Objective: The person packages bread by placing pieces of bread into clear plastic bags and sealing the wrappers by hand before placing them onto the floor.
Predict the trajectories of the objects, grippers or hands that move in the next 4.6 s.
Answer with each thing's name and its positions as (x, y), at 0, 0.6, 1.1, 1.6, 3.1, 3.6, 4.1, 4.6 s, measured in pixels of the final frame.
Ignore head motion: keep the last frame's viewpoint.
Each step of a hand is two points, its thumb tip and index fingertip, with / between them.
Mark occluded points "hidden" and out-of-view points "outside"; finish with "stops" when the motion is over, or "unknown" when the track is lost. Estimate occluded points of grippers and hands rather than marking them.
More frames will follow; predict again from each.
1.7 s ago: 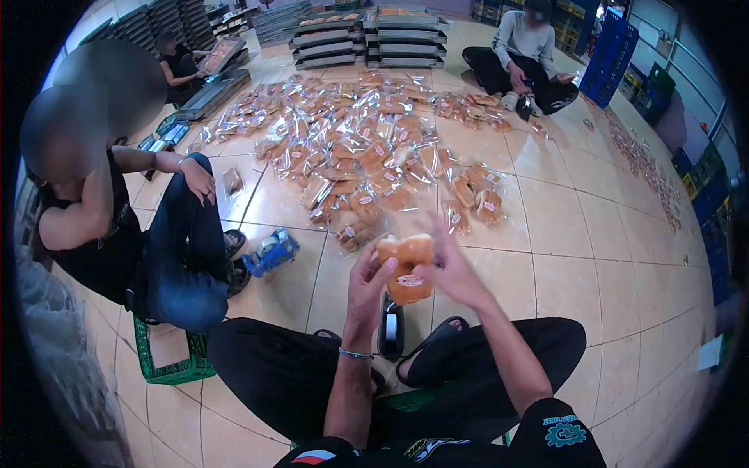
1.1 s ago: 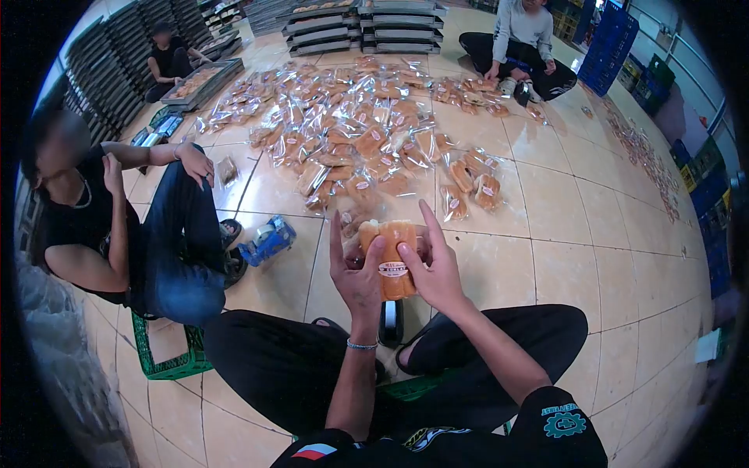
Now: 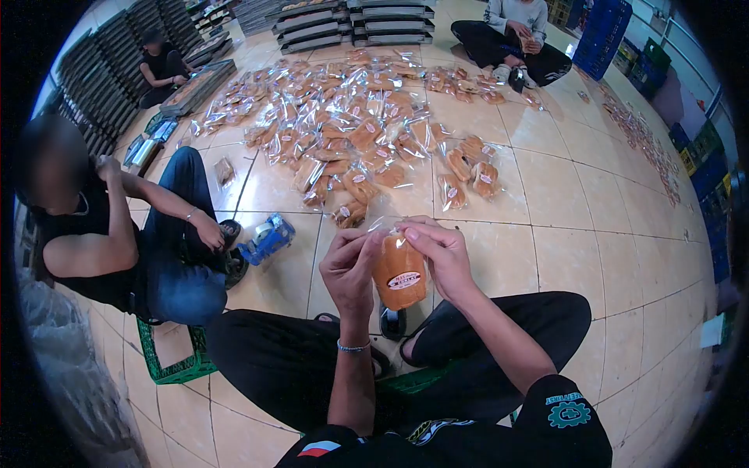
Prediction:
bread in clear plastic bag: (399, 271) (393, 280) (403, 268) (392, 271) (383, 266) (382, 242) (350, 235) (343, 238)
left hand: (380, 239)/(379, 227) (385, 247)/(385, 240) (390, 248)/(391, 239) (380, 244)/(376, 241) (360, 241)/(358, 244) (388, 255)/(372, 226) (359, 232)/(340, 211) (351, 232)/(335, 214)
right hand: (409, 231)/(397, 222) (403, 240)/(397, 228) (408, 237)/(406, 235) (396, 244)/(400, 238) (389, 269)/(380, 239) (401, 242)/(397, 221) (386, 291)/(390, 290) (390, 256)/(392, 258)

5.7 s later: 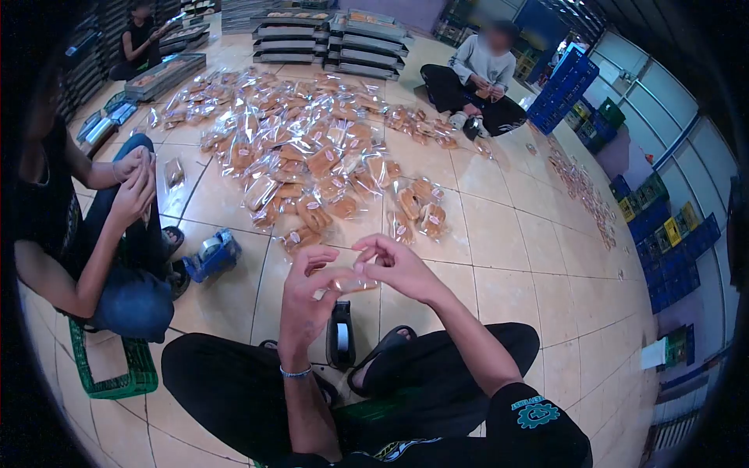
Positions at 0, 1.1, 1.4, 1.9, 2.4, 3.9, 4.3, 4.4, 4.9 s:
bread in clear plastic bag: (314, 214) (314, 214) (314, 214) (317, 215) (361, 270) (368, 283) (354, 279) (358, 278) (375, 297)
left hand: (341, 286)/(348, 264) (298, 248)/(294, 240) (251, 263)/(249, 259) (284, 258)/(271, 249) (364, 276)/(350, 246) (359, 263)/(335, 234) (342, 255)/(315, 229) (344, 259)/(326, 232) (353, 267)/(354, 253)
right hand: (359, 267)/(354, 253) (369, 269)/(367, 265) (311, 243)/(325, 231) (324, 221)/(325, 197) (383, 260)/(390, 205) (361, 276)/(365, 245) (364, 268)/(374, 229) (366, 265)/(374, 227) (375, 268)/(369, 252)

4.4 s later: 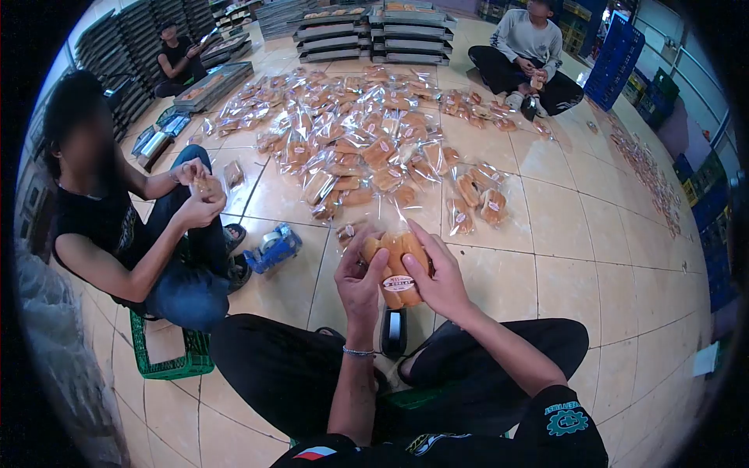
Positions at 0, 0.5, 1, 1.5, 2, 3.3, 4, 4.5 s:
bread in clear plastic bag: (397, 269) (411, 289) (413, 296) (412, 296) (413, 289) (420, 298) (402, 280) (371, 262)
left hand: (384, 250)/(367, 224) (389, 258)/(391, 245) (391, 258)/(390, 251) (396, 264)/(388, 258) (397, 261)/(394, 258) (405, 266)/(404, 273) (406, 277)/(394, 244) (374, 255)/(355, 232)
right hand: (405, 256)/(413, 218) (413, 258)/(407, 243) (416, 261)/(406, 249) (419, 251)/(421, 247) (417, 257)/(412, 251) (421, 265)/(426, 272) (428, 249)/(420, 234) (392, 306)/(395, 306)

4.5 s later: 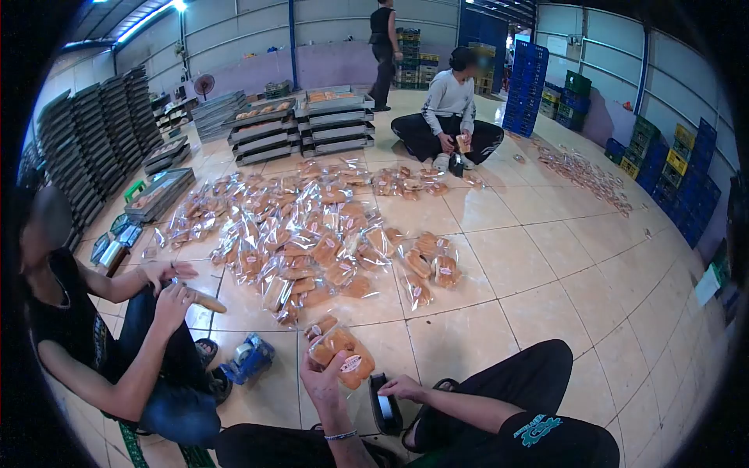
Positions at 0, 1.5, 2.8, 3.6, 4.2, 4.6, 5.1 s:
bread in clear plastic bag: (344, 357) (349, 358) (385, 377) (381, 380) (430, 386) hidden hidden
left hand: (345, 350)/(322, 334) (349, 351)/(336, 334) (390, 379)/(387, 364) (386, 382)/(365, 334) (380, 376)/(361, 340) (379, 367)/(367, 339) (313, 345)/(312, 340)
right hand: (377, 389)/(379, 389) (353, 331)/(350, 316) (386, 361)/(379, 348) (395, 380)/(392, 356) (430, 362)/(426, 357) (454, 282)/(451, 290) (336, 326)/(328, 301)

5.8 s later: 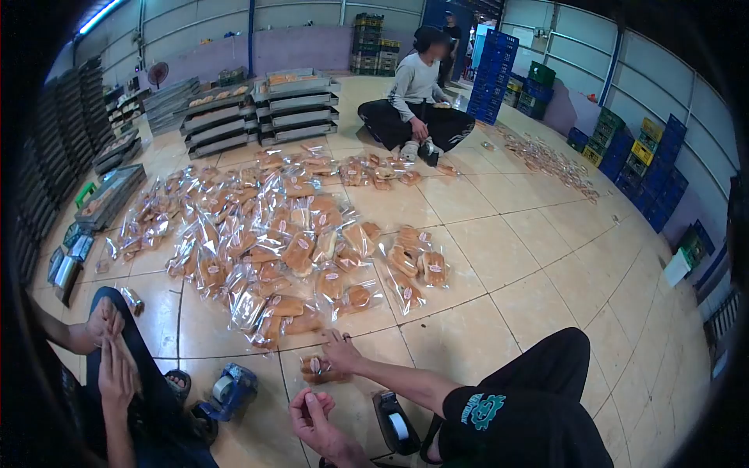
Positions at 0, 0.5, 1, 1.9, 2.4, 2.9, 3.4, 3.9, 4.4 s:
bread in clear plastic bag: (322, 369) (362, 395) (418, 372) (426, 393) (437, 395) (421, 390) (449, 403) (456, 415) (466, 420)
left hand: (306, 393)/(306, 388) (349, 386)/(329, 374) (376, 398)/(361, 370) (435, 380)/(402, 360) (430, 381)/(399, 361) (409, 377)/(357, 360) (423, 383)/(414, 369) (424, 392)/(424, 384) (433, 392)/(429, 389)
right hand: (323, 357)/(325, 345) (390, 388)/(370, 363) (462, 330)/(458, 330) (449, 348)/(450, 308) (437, 361)/(424, 353) (428, 372)/(427, 328) (436, 370)/(428, 359) (449, 373)/(436, 373) (454, 378)/(454, 370)

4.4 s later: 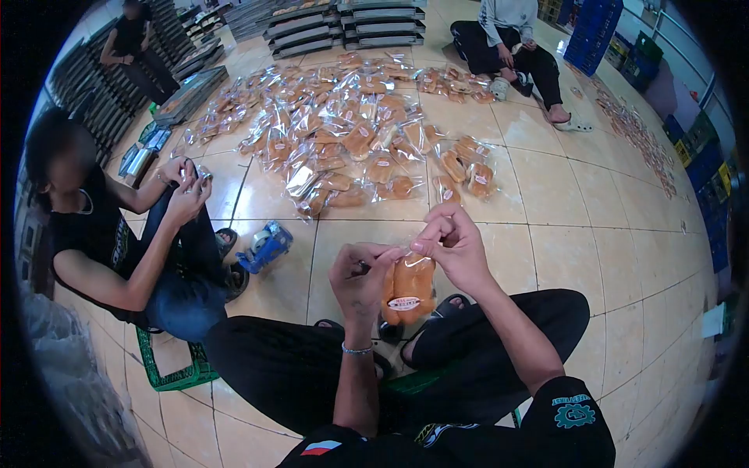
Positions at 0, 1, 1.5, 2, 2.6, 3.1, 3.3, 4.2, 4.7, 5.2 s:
bread in clear plastic bag: (408, 288) (412, 264) (414, 275) (397, 280) (351, 251) (338, 252) (339, 252) (352, 259) (386, 277) (481, 213)
left hand: (394, 250)/(389, 243) (404, 255)/(397, 245) (399, 261)/(395, 262) (372, 248)/(375, 244) (355, 245)/(333, 226) (341, 242)/(322, 228) (341, 241)/(323, 227) (363, 268)/(352, 240) (373, 284)/(369, 259) (377, 274)/(352, 224)
right hand: (415, 242)/(418, 236) (419, 245)/(417, 236) (422, 256)/(431, 252) (400, 267)/(398, 248) (399, 291)/(409, 297) (385, 291)/(386, 286) (388, 262)/(388, 262) (354, 227)/(351, 225) (392, 248)/(389, 228) (511, 203)/(503, 203)

